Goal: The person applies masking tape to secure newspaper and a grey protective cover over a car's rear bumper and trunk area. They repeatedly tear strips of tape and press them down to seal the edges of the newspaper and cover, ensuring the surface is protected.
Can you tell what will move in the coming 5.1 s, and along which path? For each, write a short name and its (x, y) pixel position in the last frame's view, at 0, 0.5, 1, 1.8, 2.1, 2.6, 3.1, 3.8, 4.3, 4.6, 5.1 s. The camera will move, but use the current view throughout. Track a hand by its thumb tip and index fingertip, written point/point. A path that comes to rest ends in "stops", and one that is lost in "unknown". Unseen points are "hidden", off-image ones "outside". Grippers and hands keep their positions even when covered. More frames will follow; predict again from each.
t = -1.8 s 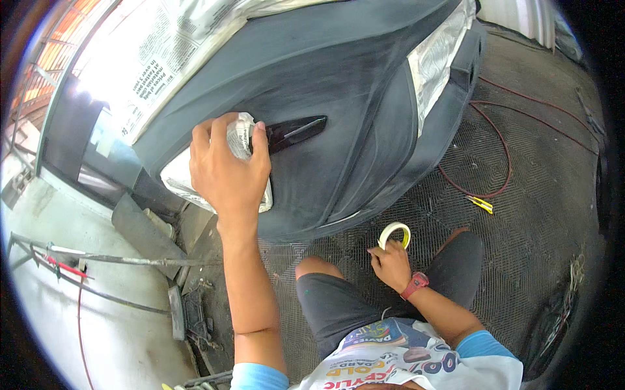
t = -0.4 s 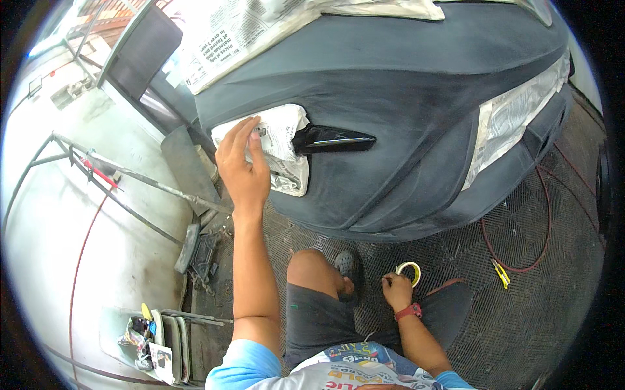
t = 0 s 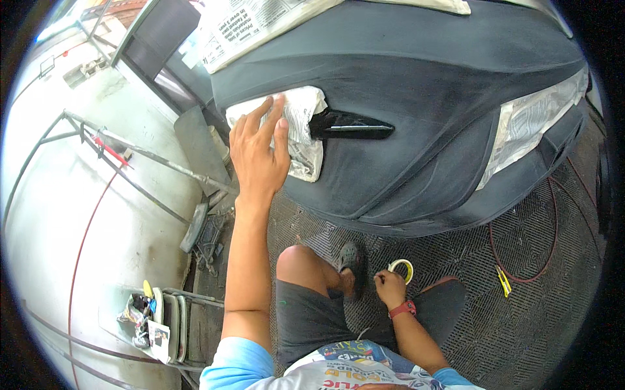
roll of masking tape: (400, 272) (405, 275) (420, 276) (430, 280) (429, 281) (383, 253) (359, 249) (405, 152) (390, 97) (384, 96) (390, 104)
short strip of masking tape: hidden hidden hidden hidden hidden hidden hidden (326, 161) (326, 131) (331, 126) (329, 123)
left hand: (284, 122)/(283, 100) (311, 118)/(299, 97) (300, 126)/(297, 112) (319, 145)/(325, 124) (322, 137)/(324, 125) (321, 165)/(320, 142) (353, 242)/(347, 237) (317, 162)/(313, 157) (334, 144)/(330, 141) (338, 136)/(331, 141) (333, 139)/(329, 123)
right hand: (374, 277)/(377, 276) (379, 279)/(383, 277) (394, 277)/(397, 276) (404, 281)/(408, 280) (404, 281)/(408, 280) (373, 267)/(392, 240) (352, 262)/(362, 234) (323, 179)/(338, 142) (336, 118)/(342, 116) (338, 115)/(345, 112) (339, 115)/(344, 109)

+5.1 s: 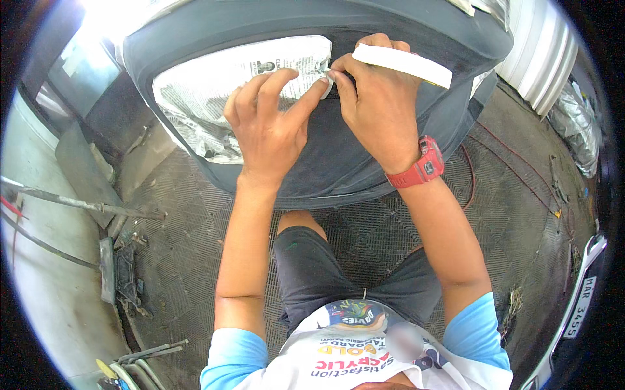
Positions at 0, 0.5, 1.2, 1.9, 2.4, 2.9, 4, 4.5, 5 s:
roll of masking tape: (403, 66) (466, 161) (427, 227) (408, 225) (351, 232) (333, 231) (454, 116) (457, 63) (464, 62)
long strip of masking tape: hidden hidden hidden hidden hidden (310, 220) (363, 119) (368, 68) (372, 62)
left hand: (309, 104)/(317, 84) (308, 102)/(330, 75) (292, 100)/(322, 64) (282, 100)/(309, 66) (335, 238)/(331, 229) (292, 201)/(285, 202) (327, 115)/(318, 106) (324, 71)/(329, 62) (324, 68)/(330, 60)
right hand: (336, 74)/(341, 68) (396, 135)/(401, 125) (390, 222)/(392, 218) (381, 228)/(383, 222) (342, 253)/(345, 214) (327, 240)/(324, 233) (400, 124)/(400, 117) (399, 77)/(401, 68) (407, 73)/(411, 65)

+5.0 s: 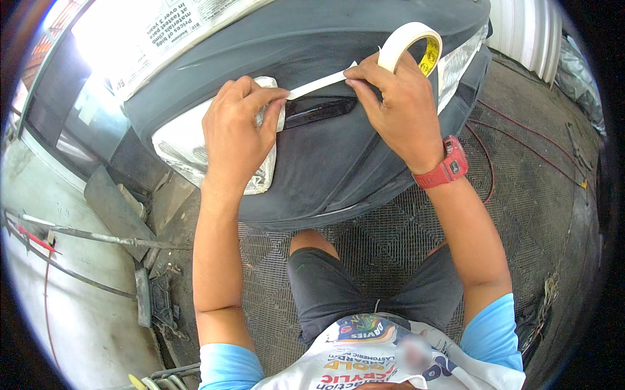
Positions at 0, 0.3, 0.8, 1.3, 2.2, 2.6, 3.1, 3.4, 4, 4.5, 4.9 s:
roll of masking tape: (411, 52) (413, 67) (411, 71) (404, 67) (408, 41) (412, 65) (411, 64) (409, 69) (432, 121) (422, 154) (422, 157)
long strip of masking tape: (318, 84) (320, 97) (319, 98) (318, 100) (319, 92) (323, 99) (331, 98) (333, 99) (335, 121) (324, 135) (329, 136)
left hand: (280, 101)/(282, 93) (283, 106)/(284, 98) (282, 105)/(282, 100) (279, 114)/(279, 107) (285, 111)/(282, 103) (284, 110)/(283, 103) (313, 108)/(314, 100) (315, 105)/(316, 98) (333, 134)/(340, 118) (328, 202)/(328, 160) (210, 381)/(213, 374)
right hand: (354, 84)/(355, 75) (360, 98)/(360, 89) (362, 106)/(358, 93) (362, 107)/(360, 96) (364, 84)/(365, 77) (374, 104)/(367, 93) (374, 105)/(365, 91) (373, 110)/(364, 95) (371, 139)/(367, 118) (355, 153)/(366, 134) (363, 148)/(370, 136)

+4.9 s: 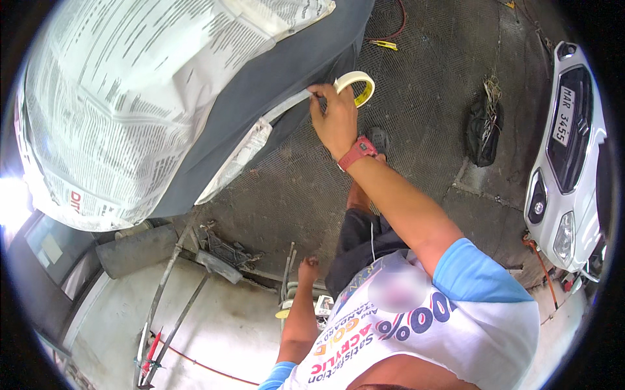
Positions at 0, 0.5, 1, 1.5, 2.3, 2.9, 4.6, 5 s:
roll of masking tape: (354, 90) (346, 94) (333, 119) (338, 121) (343, 116) (334, 123) (340, 120) (349, 144)
left hand: (315, 260)/(312, 255) (304, 172)/(302, 170) (289, 110)/(287, 119) (286, 111)/(287, 122) (284, 109)/(283, 125) (271, 125)/(278, 134) (328, 123)/(327, 125) (306, 149)/(305, 152)
right hand: (313, 99)/(314, 90) (311, 96)/(310, 91) (311, 97)/(309, 101) (314, 103)/(311, 105) (316, 98)/(314, 99) (312, 100)/(310, 106) (341, 132)/(326, 106) (336, 152)/(338, 150)

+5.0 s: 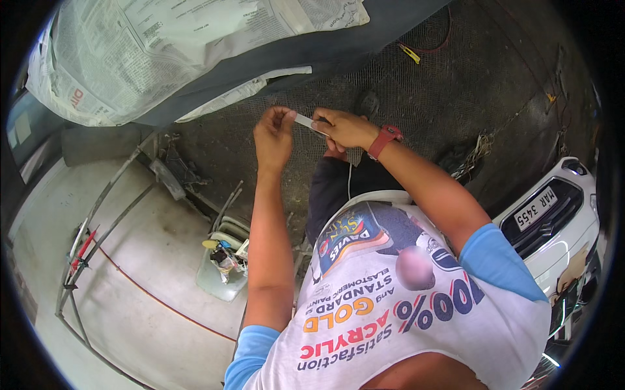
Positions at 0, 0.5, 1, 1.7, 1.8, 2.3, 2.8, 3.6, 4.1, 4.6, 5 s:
roll of masking tape: (326, 125) (323, 93) (319, 81) (317, 77) (317, 77) (316, 76) (316, 77) (334, 100) (343, 113) (281, 120) (294, 114)
short strip of masking tape: (305, 121) (275, 89) (277, 78) (276, 73) (276, 73) (275, 74) (274, 74) (279, 72) hidden hidden hidden
left hand: (288, 112)/(287, 113) (273, 94)/(262, 90) (273, 81)/(247, 87) (268, 74)/(244, 89) (268, 73)/(244, 89) (268, 74)/(244, 89) (268, 72)/(246, 87) (275, 68)/(269, 83) (274, 73)/(264, 90) (269, 116)/(267, 114) (228, 99)/(231, 96)
right hand: (312, 126)/(314, 124) (283, 95)/(296, 89) (280, 77)/(287, 81) (281, 72)/(287, 76) (281, 71)/(286, 76) (280, 71)/(285, 76) (280, 70)/(286, 76) (318, 78)/(322, 83) (335, 106)/(343, 95) (280, 128)/(278, 113) (260, 119)/(274, 99)

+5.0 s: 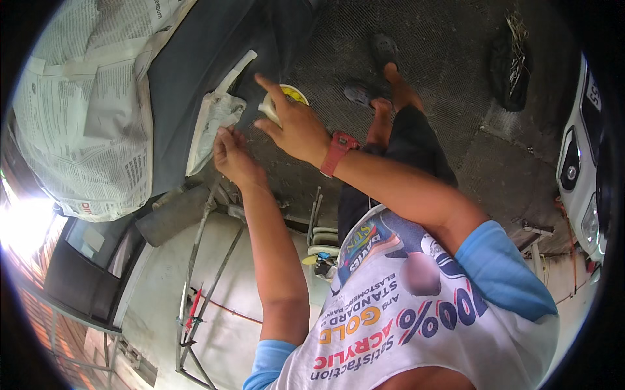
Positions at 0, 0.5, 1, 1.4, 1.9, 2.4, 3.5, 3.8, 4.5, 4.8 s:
roll of masking tape: (285, 103) (281, 78) (272, 80) (269, 79) (269, 78) (269, 78) (268, 78) (271, 77) (260, 61) (266, 59)
short strip of masking tape: hidden (235, 81) (220, 89) (215, 95) stops
left hand: (218, 131)/(224, 125) (220, 104)/(226, 106) (214, 92)/(222, 106) (213, 101)/(223, 112) (211, 106)/(226, 115) (211, 104)/(228, 113) (213, 91)/(225, 103) (213, 91)/(225, 102) (276, 150)/(281, 164) (285, 163)/(289, 178)
right hand: (253, 130)/(256, 103) (243, 78)/(245, 79) (224, 83)/(230, 83) (221, 89)/(225, 89) (222, 87)/(228, 89) (217, 89)/(230, 89) (226, 86)/(232, 90) (232, 88)/(235, 90) (229, 99)/(222, 95) (230, 96)/(225, 93)

